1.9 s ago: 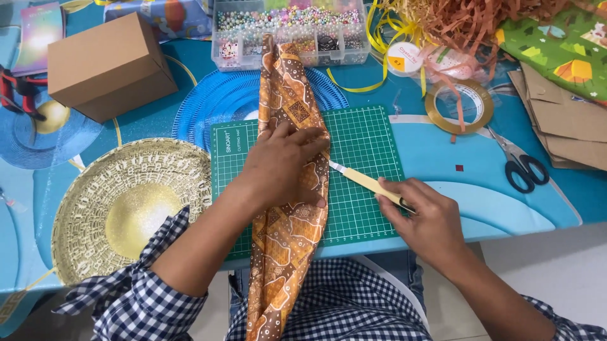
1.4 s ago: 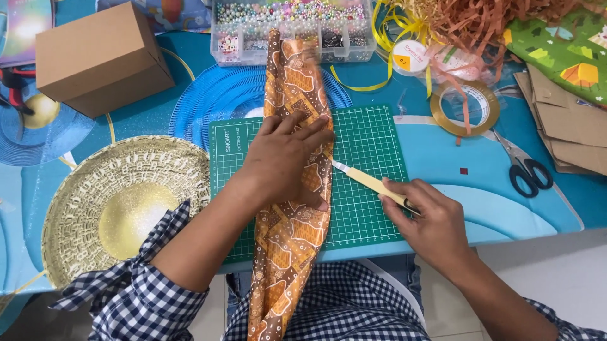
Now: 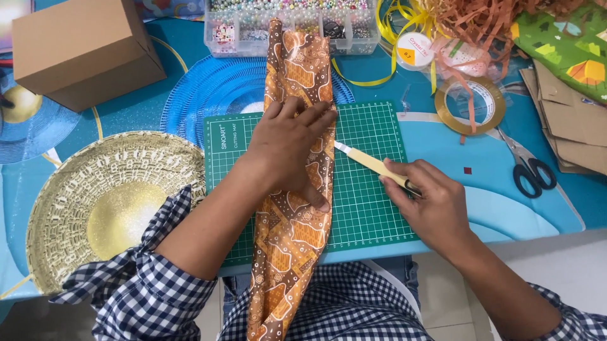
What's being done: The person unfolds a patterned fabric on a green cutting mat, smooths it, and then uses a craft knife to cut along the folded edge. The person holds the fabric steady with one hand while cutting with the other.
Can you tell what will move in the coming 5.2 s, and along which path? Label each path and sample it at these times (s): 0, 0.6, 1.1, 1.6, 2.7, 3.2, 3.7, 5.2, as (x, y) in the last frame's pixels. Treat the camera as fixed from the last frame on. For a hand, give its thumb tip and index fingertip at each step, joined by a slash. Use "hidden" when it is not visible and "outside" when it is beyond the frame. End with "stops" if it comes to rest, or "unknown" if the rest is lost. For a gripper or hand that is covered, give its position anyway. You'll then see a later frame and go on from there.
orange-brown patterned wrapping sheet: (293, 191) (294, 191) (294, 190) (293, 191) (288, 210) (280, 219) (281, 213) (281, 208)
cream-handled craft knife: (377, 167) (377, 160) (377, 155) (378, 150) (377, 168) (373, 181) (373, 178) (373, 149)
left hand: (326, 215)/(333, 115) (324, 211)/(335, 111) (324, 210)/(334, 111) (326, 211)/(331, 106) (317, 231)/(330, 125) (306, 224)/(328, 132) (309, 220)/(328, 123) (311, 221)/(326, 117)
right hand: (384, 177)/(385, 167) (384, 170)/(385, 160) (384, 165)/(385, 155) (383, 160)/(385, 150) (382, 179)/(385, 169) (380, 192)/(381, 181) (379, 190)/(381, 179) (378, 158)/(382, 149)

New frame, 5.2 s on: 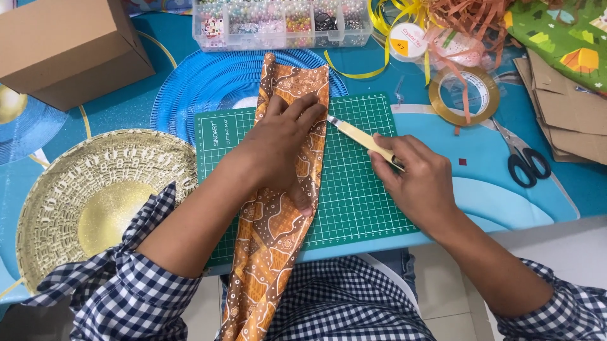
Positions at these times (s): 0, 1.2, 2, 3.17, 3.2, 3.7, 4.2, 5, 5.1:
cream-handled craft knife: (368, 142) (371, 141) (373, 133) (373, 133) (374, 132) (373, 123) (373, 110) (437, 117) (449, 113)
left hand: (307, 216)/(320, 111) (307, 218)/(328, 100) (313, 186)/(331, 90) (311, 194)/(327, 99) (311, 194)/(327, 99) (311, 195)/(326, 98) (311, 195)/(325, 98) (318, 196)/(328, 97) (319, 195)/(329, 97)
right hand: (373, 151)/(376, 142) (375, 153)/(378, 142) (377, 143)/(379, 134) (376, 144)/(381, 133) (376, 143)/(380, 132) (375, 133)/(379, 123) (377, 121)/(381, 109) (451, 113)/(410, 131) (456, 105)/(417, 137)

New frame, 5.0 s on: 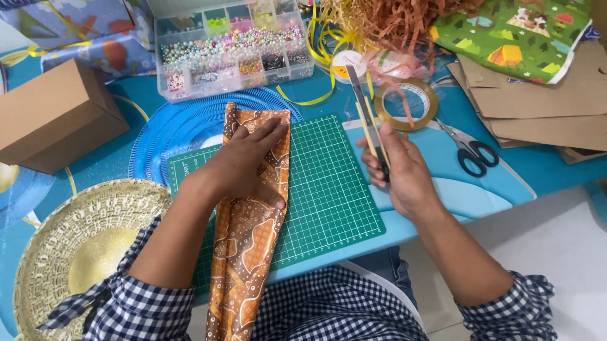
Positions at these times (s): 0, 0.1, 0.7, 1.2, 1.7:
cream-handled craft knife: (370, 131) (378, 126) (387, 123) (461, 81) (452, 98)
left hand: (285, 216)/(283, 126) (286, 216)/(284, 126) (285, 216)/(283, 128) (285, 210)/(285, 124) (281, 204)/(278, 114)
right hand: (387, 124)/(359, 145) (390, 116)/(366, 149) (383, 139)/(365, 138) (460, 102)/(465, 97) (271, 166)/(293, 167)

